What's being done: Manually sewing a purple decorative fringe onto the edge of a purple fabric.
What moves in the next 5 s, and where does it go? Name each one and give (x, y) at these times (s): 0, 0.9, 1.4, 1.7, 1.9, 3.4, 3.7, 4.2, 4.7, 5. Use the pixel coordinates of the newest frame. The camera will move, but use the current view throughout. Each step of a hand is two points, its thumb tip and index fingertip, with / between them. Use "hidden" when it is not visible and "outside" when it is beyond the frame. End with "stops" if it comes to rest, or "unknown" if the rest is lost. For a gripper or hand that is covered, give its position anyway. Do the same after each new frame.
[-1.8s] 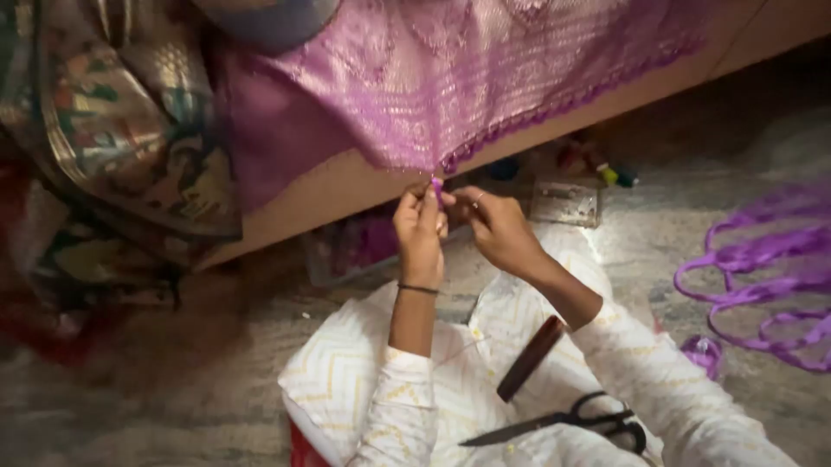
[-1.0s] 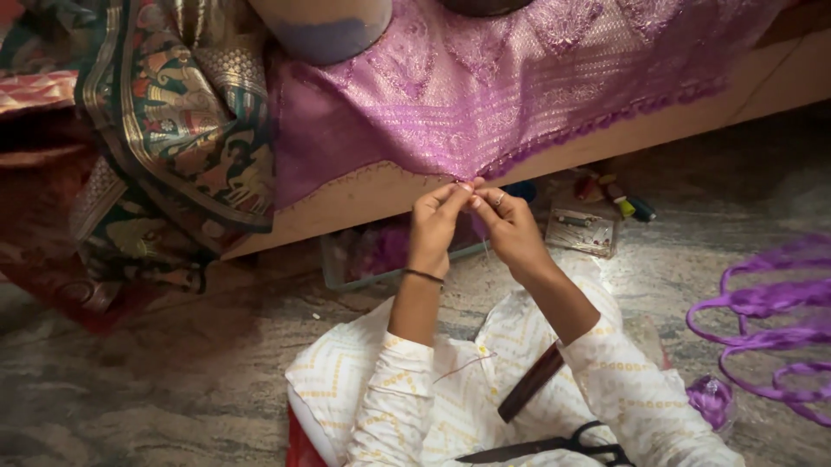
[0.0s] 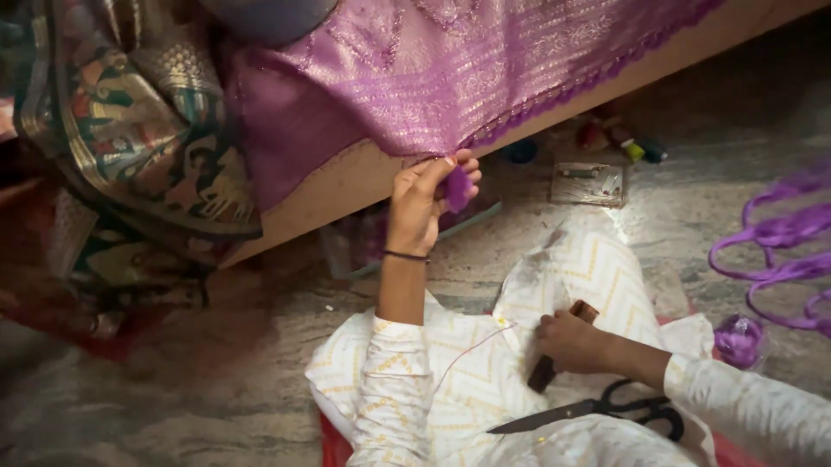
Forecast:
brown comb: (561, 346) (549, 265) (537, 180) hidden hidden (585, 210) (579, 184) (570, 199) (512, 334) (512, 334)
purple brocade fabric: (448, 71) (463, 70) (467, 67) (468, 67) (468, 68) (468, 72) (469, 72) (468, 74) (452, 71) (456, 67)
left hand: (446, 160)/(466, 157) (454, 157)/(471, 161) (458, 154)/(474, 160) (461, 156)/(478, 158) (460, 157)/(471, 160) (462, 160)/(463, 155) (460, 161)/(468, 159) (456, 163)/(470, 161) (459, 184)/(462, 178) (459, 192)/(456, 188)
right hand: (557, 368)/(553, 352) (519, 176)/(495, 164) (498, 171)/(496, 160) (481, 168)/(483, 149) (480, 170)/(482, 150) (519, 181)/(503, 173) (503, 167)/(479, 165) (510, 190)/(492, 190) (511, 217)/(498, 213) (454, 168)/(448, 177)

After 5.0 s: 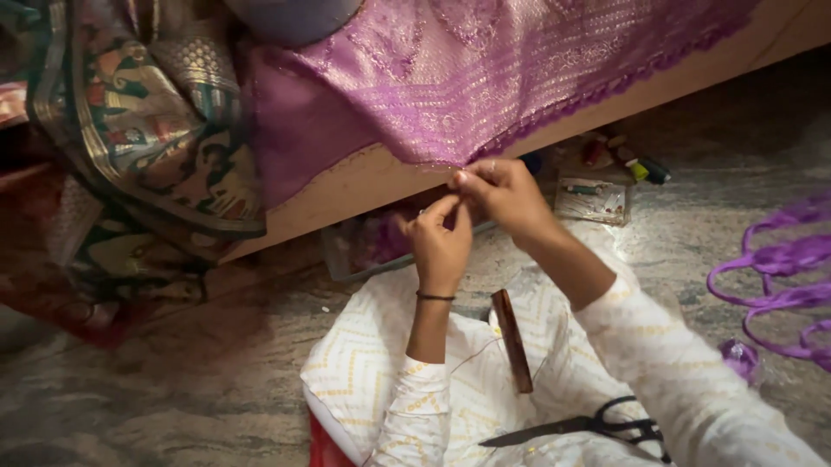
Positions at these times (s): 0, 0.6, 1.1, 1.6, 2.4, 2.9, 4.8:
purple brocade fabric: (467, 78) (468, 75) (462, 79) (468, 76) (469, 45) (502, 66) (484, 58)
left hand: (466, 202)/(462, 198) (473, 199)/(477, 194) (466, 200)/(465, 193) (473, 199)/(464, 181) (463, 183)/(467, 182) (461, 197)/(469, 195) (470, 183)/(473, 182)
right hand: (461, 178)/(454, 186) (489, 191)/(479, 176) (473, 180)/(471, 186) (470, 177)/(461, 183) (498, 144)/(482, 130) (382, 36)/(376, 26) outside/(648, 463)

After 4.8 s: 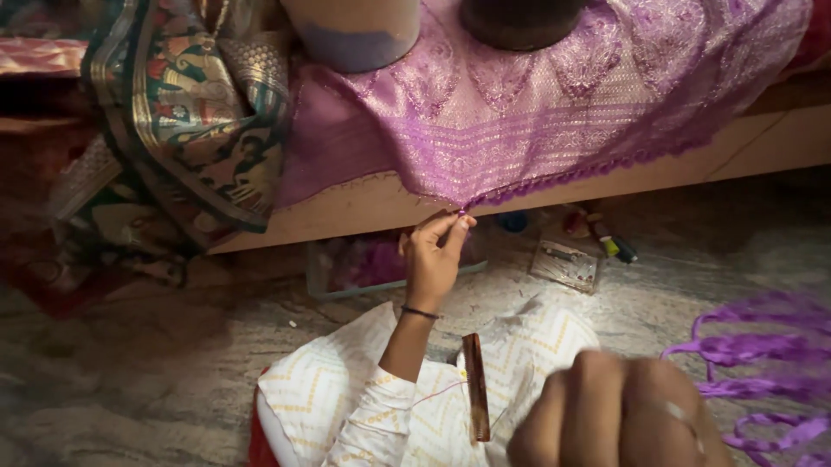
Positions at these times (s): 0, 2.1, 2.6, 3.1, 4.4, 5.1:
purple brocade fabric: (500, 117) (483, 119) (485, 120) (487, 124) (484, 127) (488, 118)
purple thread tassel: (462, 218) (456, 215) (454, 242) (452, 220) stops
left hand: (465, 219)/(467, 220) (458, 216)/(461, 218) (454, 220)/(464, 220) (454, 220)/(456, 222) (454, 226)/(461, 226) (452, 219)/(450, 214)
right hand: outside outside/(688, 465) (465, 224)/(465, 220) (483, 217)/(474, 207) (467, 231)/(463, 222) (437, 211)/(438, 197)

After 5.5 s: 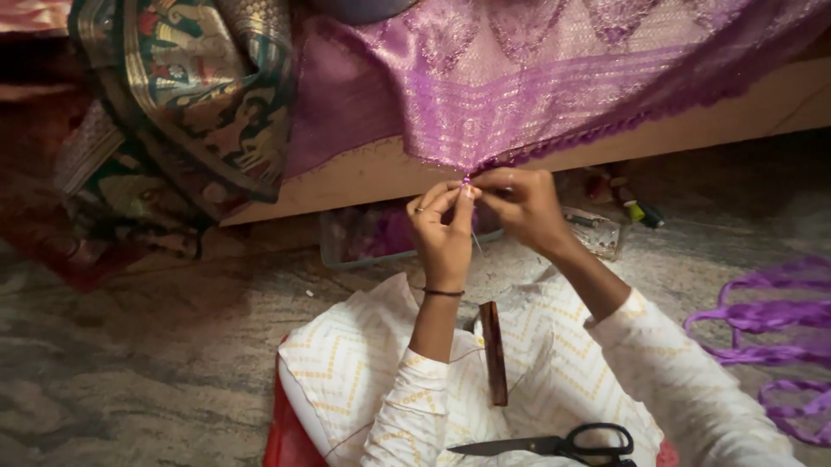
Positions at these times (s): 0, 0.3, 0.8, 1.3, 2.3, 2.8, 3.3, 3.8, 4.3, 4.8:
purple brocade fabric: (500, 78) (499, 75) (507, 65) (507, 65) (508, 67) (502, 72) (503, 76) (509, 71) (519, 63) (511, 67)
purple thread tassel: (469, 189) (461, 188) (463, 188) (465, 188) (477, 199) (480, 195) (482, 196) (483, 198) (491, 191) (490, 176)
left hand: (469, 192)/(474, 191) (470, 184)/(463, 183) (464, 193)/(463, 179) (468, 192)/(463, 189) (476, 180)/(472, 187) (476, 183)/(471, 190) (486, 196)/(485, 172) (477, 176)/(477, 178) (486, 180)/(482, 175) (487, 180)/(483, 177)
right hand: (477, 194)/(470, 183) (509, 210)/(498, 192) (453, 171)/(444, 157) (488, 202)/(481, 186) (493, 188)/(488, 177) (493, 175)/(485, 174) (493, 173)/(487, 174) (502, 178)/(499, 179) (504, 178)/(501, 165) (492, 183)/(497, 162)

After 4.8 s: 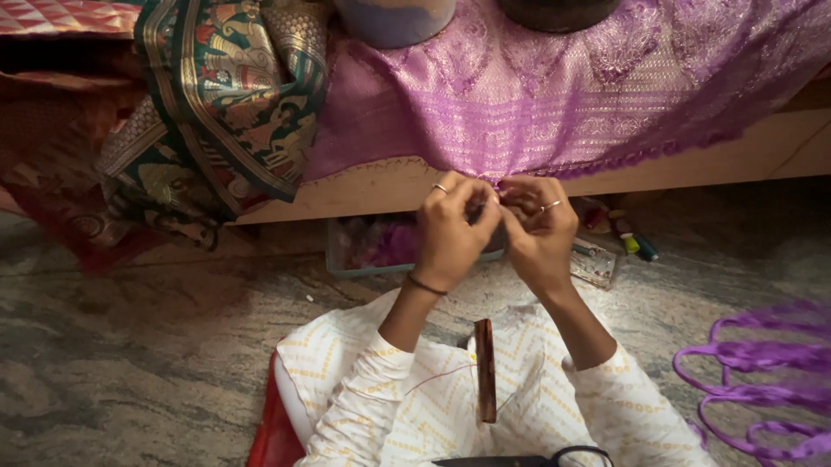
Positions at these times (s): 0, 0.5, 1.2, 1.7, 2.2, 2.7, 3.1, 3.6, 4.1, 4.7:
purple brocade fabric: (522, 99) (510, 108) (507, 110) (528, 104) (525, 102) (524, 102) (523, 96) (533, 97) (532, 99) (526, 101)
purple thread tassel: (496, 195) (493, 215) (491, 212) (498, 219) (495, 214) (493, 208) (506, 197) (500, 205) (501, 202) (511, 198)
left hand: (493, 198)/(490, 195) (491, 200)/(490, 200) (482, 195)/(478, 199) (497, 199)/(497, 192) (494, 195)/(488, 192) (491, 192)/(487, 190) (478, 181)/(472, 184) (491, 185)/(490, 193) (489, 187)/(488, 189) (494, 192)/(493, 203)
right hand: (497, 201)/(503, 182) (506, 203)/(506, 202) (504, 210)/(504, 211) (509, 200)/(515, 183) (502, 193)/(499, 185) (501, 202)/(501, 197) (529, 189)/(531, 184) (512, 201)/(512, 187) (526, 208)/(531, 204) (540, 185)/(544, 179)

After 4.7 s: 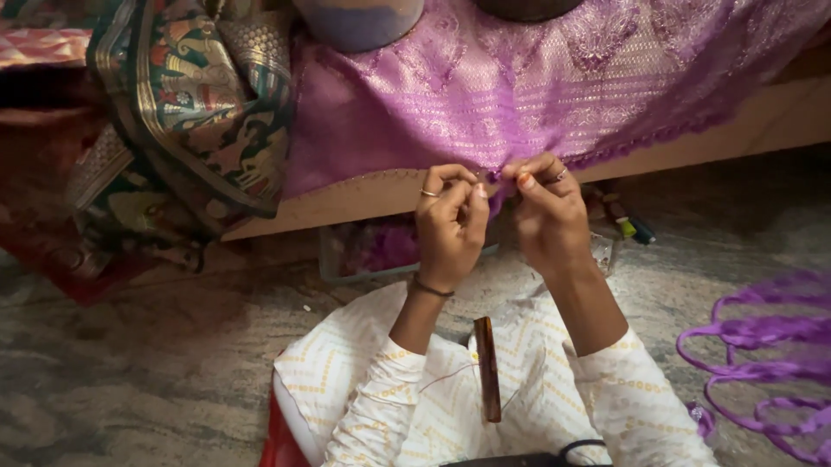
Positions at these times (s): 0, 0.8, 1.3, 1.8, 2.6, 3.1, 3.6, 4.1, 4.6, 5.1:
black-handled scissors: (539, 459) (539, 459) (539, 459) (539, 459) (571, 455) (583, 304) (578, 284) (573, 279) (584, 281) (576, 275)
purple brocade fabric: (504, 93) (507, 94) (501, 99) (503, 98) (499, 115) (499, 111) (497, 112) (496, 115) (505, 103) (492, 100)
purple thread tassel: (497, 193) (502, 206) (480, 209) (478, 205) (480, 202) (480, 193) (474, 196) (474, 203) (469, 190) (470, 206)
left hand: (480, 189)/(480, 200) (504, 188)/(493, 195) (474, 198)/(465, 181) (470, 206)/(473, 206) (463, 197)/(469, 199) (462, 197)/(462, 201) (460, 199)/(459, 202) (461, 200)/(460, 203) (469, 182)/(461, 173) (469, 195)/(469, 187)
right hand: (526, 178)/(529, 172) (513, 182)/(517, 179) (501, 210)/(503, 210) (485, 271)/(489, 267) outside/(595, 458) (586, 342)/(587, 348) (571, 320)/(582, 333) (563, 319)/(578, 331) (583, 318)/(592, 334) (591, 319)/(597, 329)

